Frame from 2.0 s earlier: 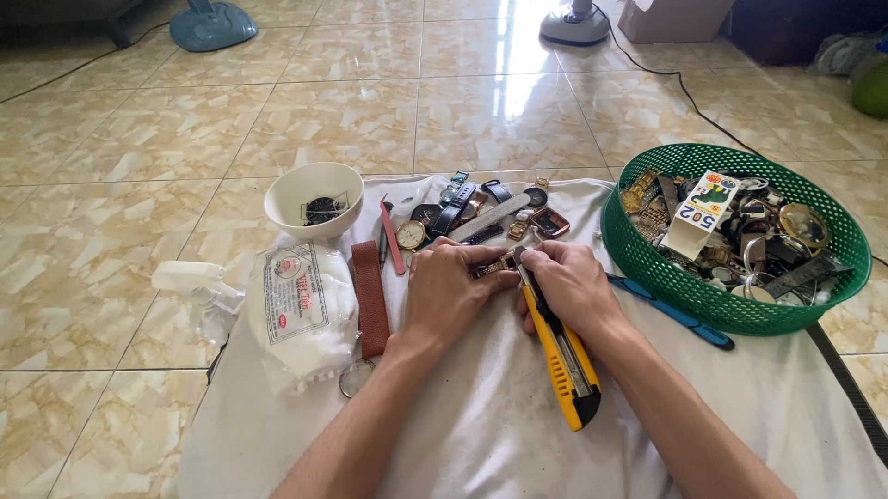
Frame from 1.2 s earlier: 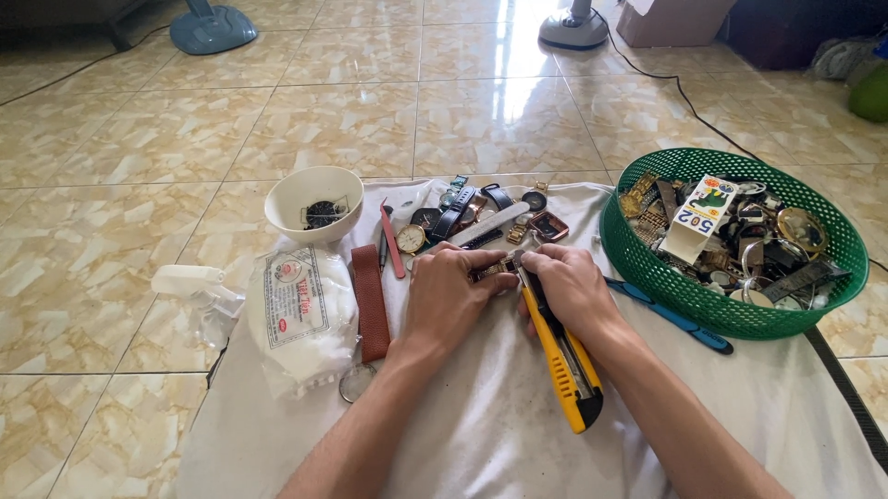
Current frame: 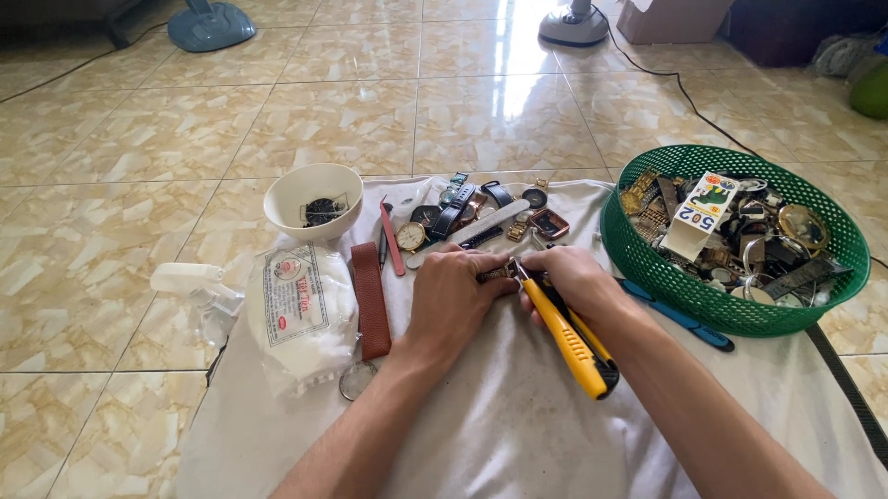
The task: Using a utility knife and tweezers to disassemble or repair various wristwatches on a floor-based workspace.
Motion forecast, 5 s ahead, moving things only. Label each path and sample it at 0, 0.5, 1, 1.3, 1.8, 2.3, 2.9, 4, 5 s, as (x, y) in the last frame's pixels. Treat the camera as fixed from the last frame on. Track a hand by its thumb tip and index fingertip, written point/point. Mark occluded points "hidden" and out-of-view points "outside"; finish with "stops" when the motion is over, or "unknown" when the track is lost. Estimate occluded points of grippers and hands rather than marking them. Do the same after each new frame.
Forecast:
yellow and black utility knife: (565, 334) (564, 334) (554, 323) (557, 332) (548, 322) (551, 335) (562, 327) (552, 323) (561, 348)
left hand: (518, 281)/(514, 253) (519, 287)/(518, 257) (514, 283)/(516, 254) (515, 285)/(519, 256) (509, 276)/(516, 252) (510, 279)/(512, 250) (514, 282)/(516, 251) (509, 277)/(511, 248) (506, 279)/(497, 259)

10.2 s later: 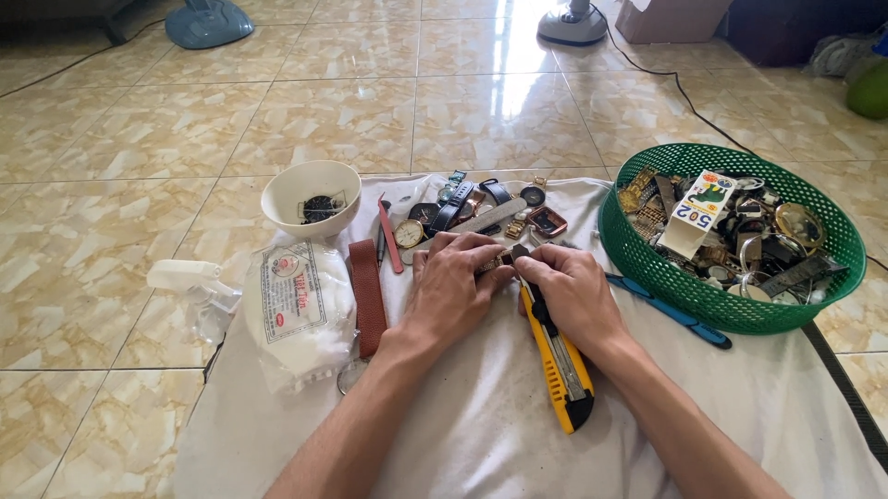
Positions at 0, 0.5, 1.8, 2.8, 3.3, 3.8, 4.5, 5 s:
yellow and black utility knife: (555, 349) (554, 347) (562, 338) (556, 285) stops
right hand: (523, 260)/(516, 277) (529, 254)/(521, 271) (536, 245)/(527, 245) (526, 279)/(515, 256) (524, 275)/(505, 251) stops

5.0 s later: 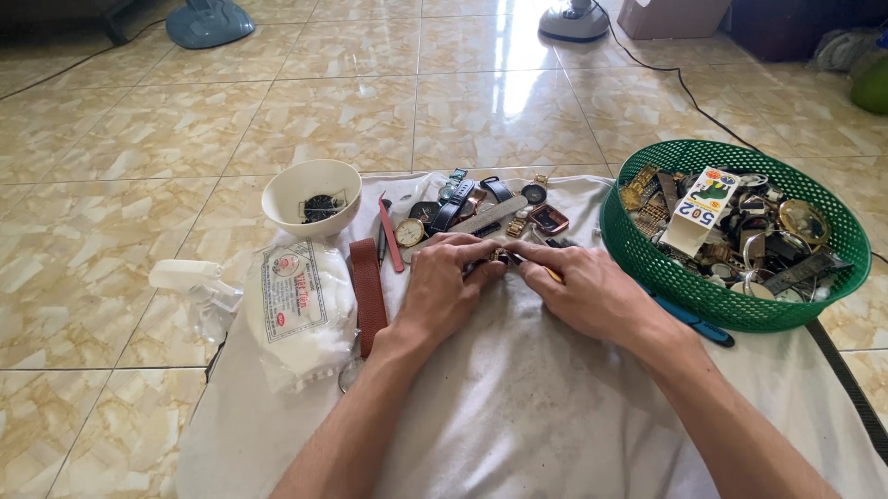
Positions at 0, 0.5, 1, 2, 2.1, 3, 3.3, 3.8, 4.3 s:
yellow and black utility knife: (558, 279) (557, 277) (557, 279) (550, 281) (547, 281) (549, 279) (574, 299) (619, 334) (618, 332)
right hand: (528, 272)/(509, 249) (528, 276)/(510, 249) (527, 276)/(510, 252) (525, 274)/(515, 253) (524, 273)/(513, 251) (523, 269)/(510, 252) (526, 267)/(510, 265) (531, 273)/(510, 280) (534, 273)/(509, 272)

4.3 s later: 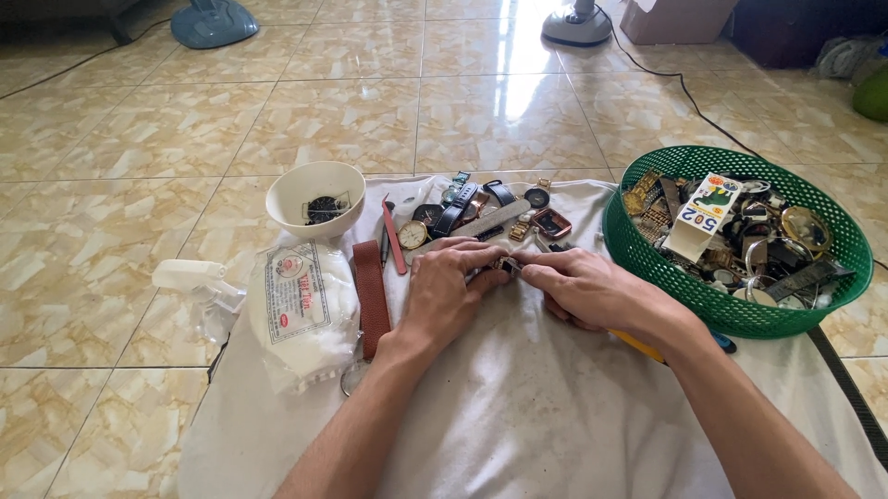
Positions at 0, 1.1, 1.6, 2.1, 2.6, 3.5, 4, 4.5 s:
yellow and black utility knife: (620, 335) (604, 351) (601, 345) (599, 339) (595, 344) (594, 338) (592, 322) (588, 345)
right hand: (537, 275)/(512, 275) (521, 270)/(505, 265) (524, 266)/(508, 265) (528, 269)/(512, 285) (522, 258)/(507, 252) (525, 264)/(510, 280) (526, 263)/(509, 280) (515, 264)/(501, 257)

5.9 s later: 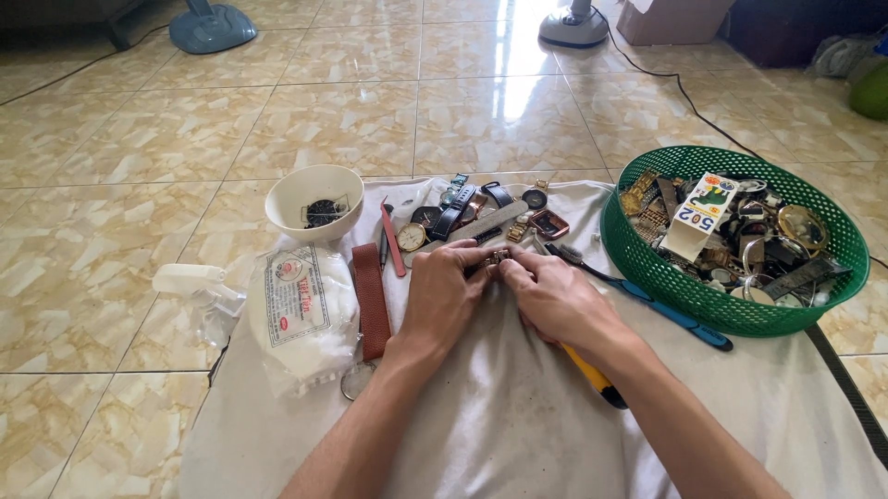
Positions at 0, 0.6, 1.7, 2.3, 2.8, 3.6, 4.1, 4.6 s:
yellow and black utility knife: (574, 353) (578, 351) (570, 349) (570, 348) (571, 340) (564, 345) (566, 332) (559, 347)
right hand: (513, 268)/(507, 253) (509, 268)/(503, 249) (506, 262)/(505, 247) (513, 267)/(507, 249) (511, 259)/(506, 250) (507, 257)/(505, 243) (507, 252)/(501, 243) (499, 256)/(492, 246)

